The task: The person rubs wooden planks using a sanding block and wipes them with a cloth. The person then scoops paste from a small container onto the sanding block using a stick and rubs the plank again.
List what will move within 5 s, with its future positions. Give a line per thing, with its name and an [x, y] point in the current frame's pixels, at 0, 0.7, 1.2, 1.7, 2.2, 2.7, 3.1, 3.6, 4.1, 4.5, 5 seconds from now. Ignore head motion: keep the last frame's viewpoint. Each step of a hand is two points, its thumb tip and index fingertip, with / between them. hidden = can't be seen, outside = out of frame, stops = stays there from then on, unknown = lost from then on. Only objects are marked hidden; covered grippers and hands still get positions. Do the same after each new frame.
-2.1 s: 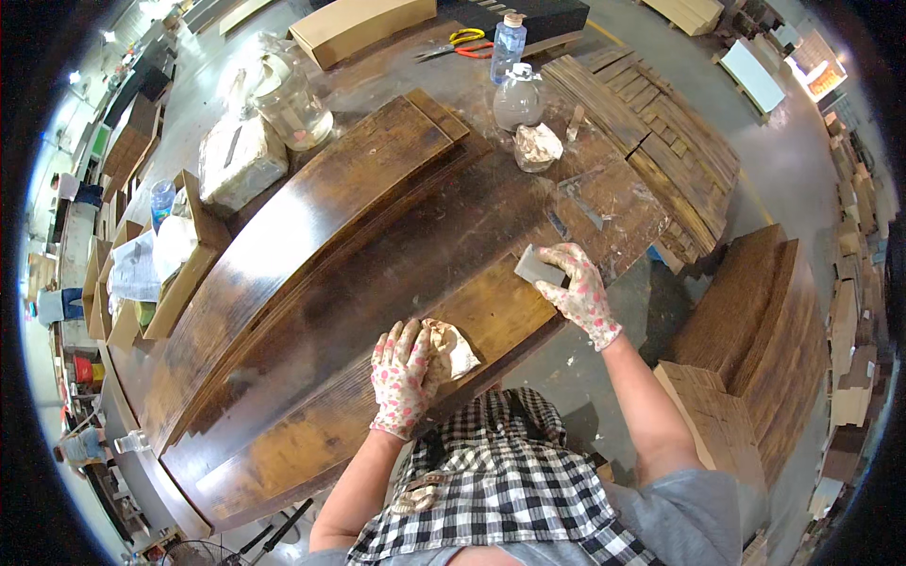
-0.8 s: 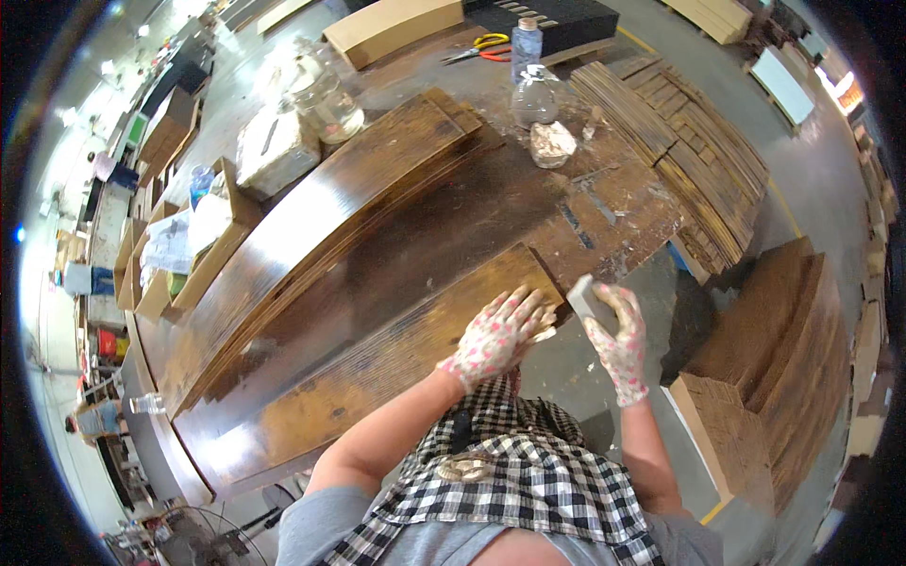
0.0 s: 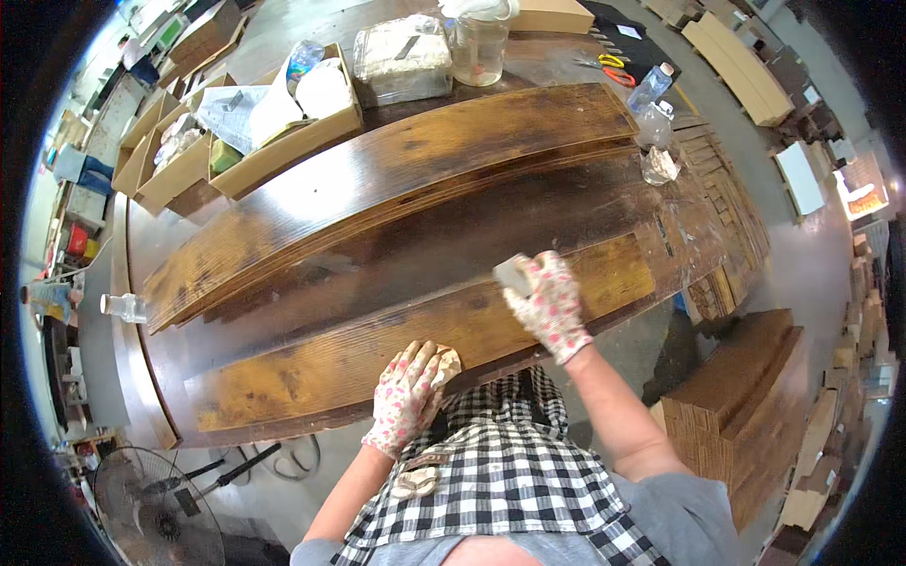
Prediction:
gray sanding block: [512, 275] [619, 243] [483, 299] [492, 288] [563, 260] [448, 297] [385, 321] [284, 354] [217, 373] [201, 395] [198, 396]
stained cream cloth: [443, 365] [420, 380] [427, 371] [423, 368] [426, 368] [327, 405] [288, 418] [278, 427] [267, 430] [271, 434] [273, 425]
left hand: [439, 392]/[440, 358] [410, 406]/[414, 371] [415, 397]/[418, 362] [416, 391]/[418, 361] [419, 392]/[418, 362] [321, 423]/[327, 407] [283, 433]/[285, 420] [276, 443]/[275, 428] [271, 445]/[266, 427] [275, 441]/[271, 426] [278, 442]/[272, 420]
right hand: [510, 291]/[522, 264] [615, 253]/[623, 235] [491, 309]/[504, 281] [492, 304]/[504, 275] [556, 273]/[570, 251] [435, 313]/[449, 289] [371, 333]/[380, 312] [282, 370]/[282, 344] [222, 387]/[214, 360] [215, 407]/[196, 393] [210, 400]/[195, 392]

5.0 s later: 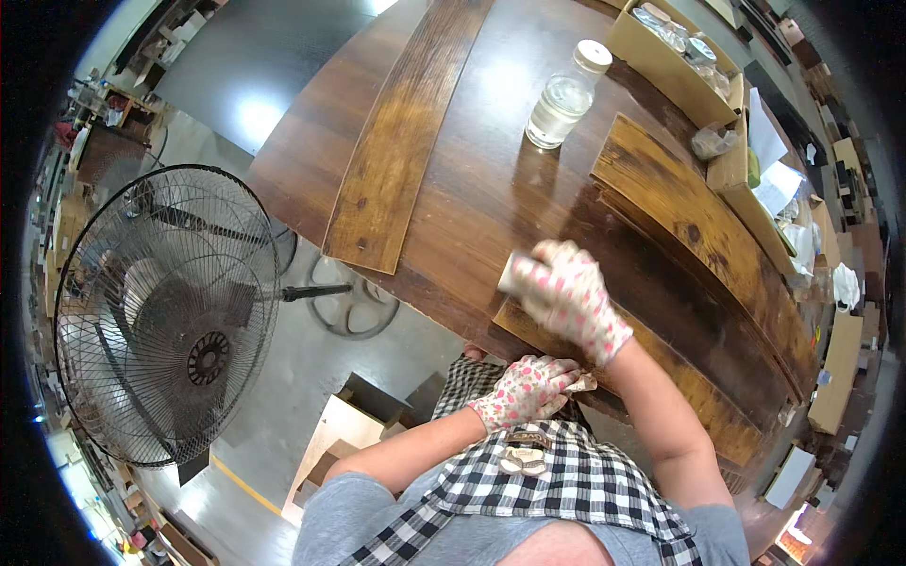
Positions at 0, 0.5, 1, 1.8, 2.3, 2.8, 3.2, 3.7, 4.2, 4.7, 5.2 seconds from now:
gray sanding block: [518, 275] [573, 271] [539, 325] [575, 377] [647, 413] [699, 452] [713, 458] [713, 457] [757, 418] [760, 428] [760, 437]
stained cream cloth: [578, 382] [582, 378] [534, 411] [517, 415] [558, 422] [623, 438] [681, 462] [727, 425] [712, 462] [668, 423] [505, 290]
left hand: [562, 398]/[583, 378] [559, 393]/[580, 374] [525, 418]/[535, 406] [510, 422]/[522, 409] [542, 430]/[562, 424] [614, 446]/[622, 440] [674, 468]/[682, 463] [721, 433]/[724, 430] [710, 469]/[720, 459] [660, 422]/[680, 400] [502, 293]/[482, 269]
right hand: [532, 296]/[527, 271] [572, 294]/[584, 268] [535, 348]/[544, 320] [572, 396]/[583, 381] [629, 425]/[655, 422] [684, 453]/[705, 454] [702, 462]/[721, 460] [703, 464]/[719, 457] [759, 428]/[760, 412] [759, 435]/[760, 430] [761, 436]/[764, 440]

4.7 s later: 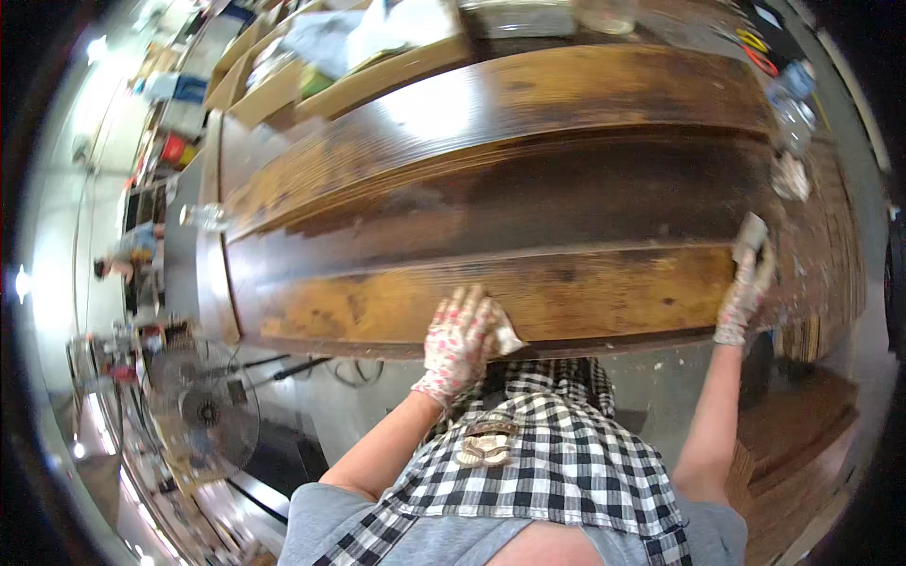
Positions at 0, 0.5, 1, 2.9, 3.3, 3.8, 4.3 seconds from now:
gray sanding block: [750, 235] [778, 243] [783, 253] [773, 269] [789, 266] [794, 256] [789, 253]
stained cream cloth: [500, 333] [305, 309] [279, 296] [526, 249] [293, 271] [277, 287] [271, 284]
left hand: [488, 336]/[488, 298] [301, 314]/[285, 308] [277, 293]/[265, 278] [541, 265]/[546, 227] [297, 272]/[293, 252] [296, 282]/[290, 268] [289, 283]/[278, 267]
right hand: [749, 248]/[762, 236] [773, 242]/[792, 244] [782, 252]/[800, 260] [772, 284]/[781, 280] [791, 269]/[804, 271] [793, 252]/[805, 256] [787, 250]/[799, 253]

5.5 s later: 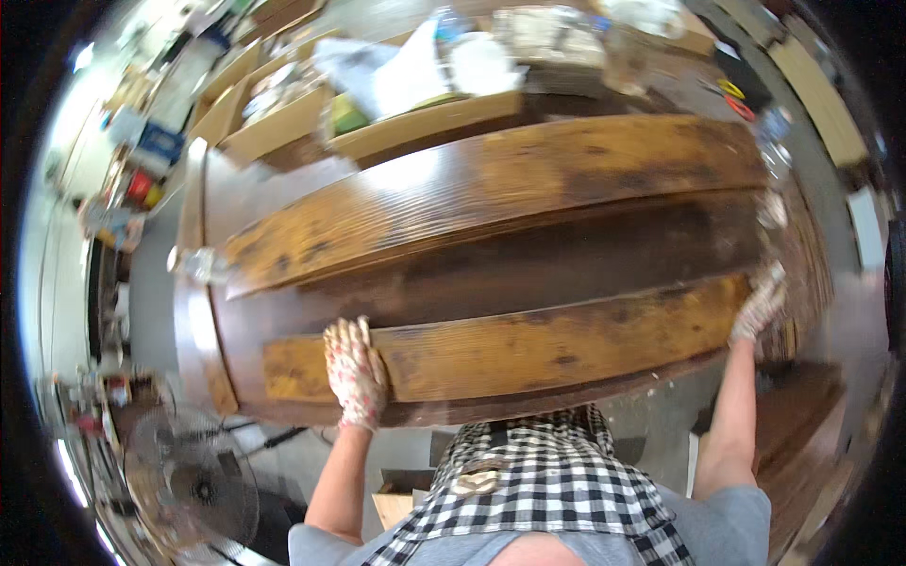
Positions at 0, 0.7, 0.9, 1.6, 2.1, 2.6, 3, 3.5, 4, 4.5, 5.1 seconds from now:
gray sanding block: [770, 273] [763, 308] [769, 332] [728, 412] [697, 452] [741, 337] [758, 273] [768, 275] [775, 274] [774, 264] [799, 291]
stained cream cloth: [354, 340] [702, 300] [720, 283] [721, 287] [641, 309] [520, 334] [306, 366] [268, 378] [273, 380] [237, 380] [244, 399]
long brown wooden plank: [512, 354] [512, 354] [512, 354] [512, 354] [512, 354] [512, 354] [517, 328] [518, 350] [525, 343] [515, 338] [526, 365]
left hand: [372, 352]/[360, 319] [700, 323]/[714, 282] [707, 331]/[727, 278] [706, 301]/[724, 298] [614, 336]/[637, 336] [518, 349]/[531, 321] [320, 373]/[301, 352] [268, 373]/[266, 371] [272, 380]/[270, 376] [236, 369]/[248, 371] [234, 390]/[247, 377]
right hand: [779, 271]/[778, 269] [769, 319]/[766, 309] [776, 347]/[771, 334] [728, 420]/[730, 414] [697, 454]/[703, 449] [740, 343]/[746, 330] [757, 277]/[765, 269] [765, 271]/[772, 278] [775, 268]/[771, 266] [778, 259]/[771, 255] [809, 296]/[798, 286]

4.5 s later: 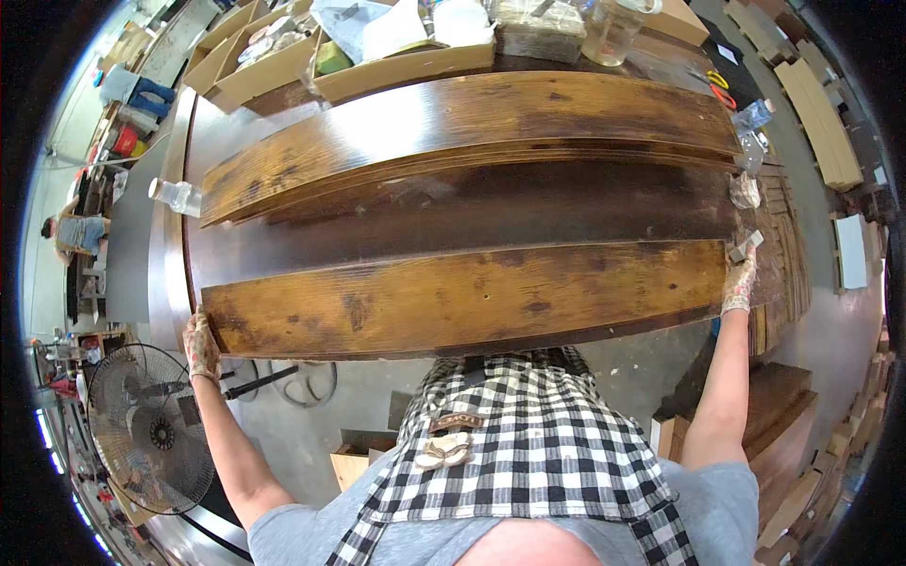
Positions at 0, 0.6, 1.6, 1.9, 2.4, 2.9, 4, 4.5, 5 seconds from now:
gray sanding block: [746, 246] [771, 277] [695, 236] [618, 236] [632, 232] [640, 224] [548, 254] [538, 235] [541, 230]
stained cream cloth: [200, 318] [205, 339] [324, 300] [496, 295] [393, 295] [344, 319] [526, 273] [537, 263] [547, 260]
long brown wooden plank: [478, 300] [494, 327] [492, 324] [486, 326] [469, 325] [472, 323] [520, 307] stops
thin dark metal scraper stick: [742, 244] [742, 244] [742, 244] [742, 244] [742, 244] [742, 244] [742, 244] [742, 244] [724, 247]
left hand: [199, 307]/[211, 311] [196, 329]/[209, 317] [339, 327]/[325, 308] [484, 307]/[468, 274] [388, 309]/[369, 284] [320, 333]/[307, 311] [524, 285]/[541, 239] [548, 255]/[526, 211] [545, 256]/[526, 210]
right hand: [750, 241]/[743, 237] [782, 283]/[771, 272] [696, 252]/[697, 235] [606, 258]/[627, 225] [627, 247]/[645, 219] [630, 233]/[650, 211] [546, 273]/[565, 228] [716, 245]/[720, 240] [718, 254]/[724, 248]

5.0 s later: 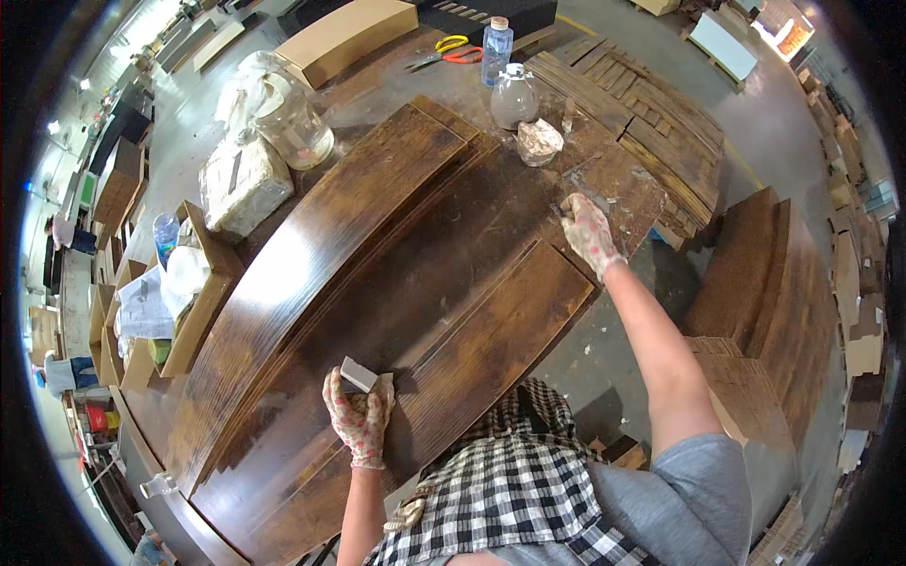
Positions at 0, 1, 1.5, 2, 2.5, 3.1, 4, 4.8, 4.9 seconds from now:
gray sanding block: [357, 376] [331, 380] [336, 393] [359, 379] [516, 189] [534, 136] [513, 162] stops
stained cream cloth: [379, 395] [363, 397] [362, 405] [374, 398] [398, 397] [409, 410] [336, 473] [351, 473] [349, 472]
thin dark metal scraper stick: [558, 212] [498, 308] [397, 405] [423, 384] [423, 384] [423, 384] [427, 361] [414, 383] [417, 386]
left hand: [375, 394]/[334, 371] [357, 397]/[320, 370] [360, 406]/[324, 379] [377, 386]/[345, 356] [399, 391]/[363, 356] [400, 409]/[384, 382] [329, 474]/[307, 458] [381, 496]/[351, 462] [378, 495]/[350, 462]
right hand: [559, 221]/[563, 209] [490, 322]/[494, 325] [427, 399]/[425, 392] [424, 375]/[423, 343] [511, 212]/[531, 173] [530, 167]/[547, 141] [435, 360]/[438, 338] [441, 380]/[432, 366] [437, 382]/[427, 369]

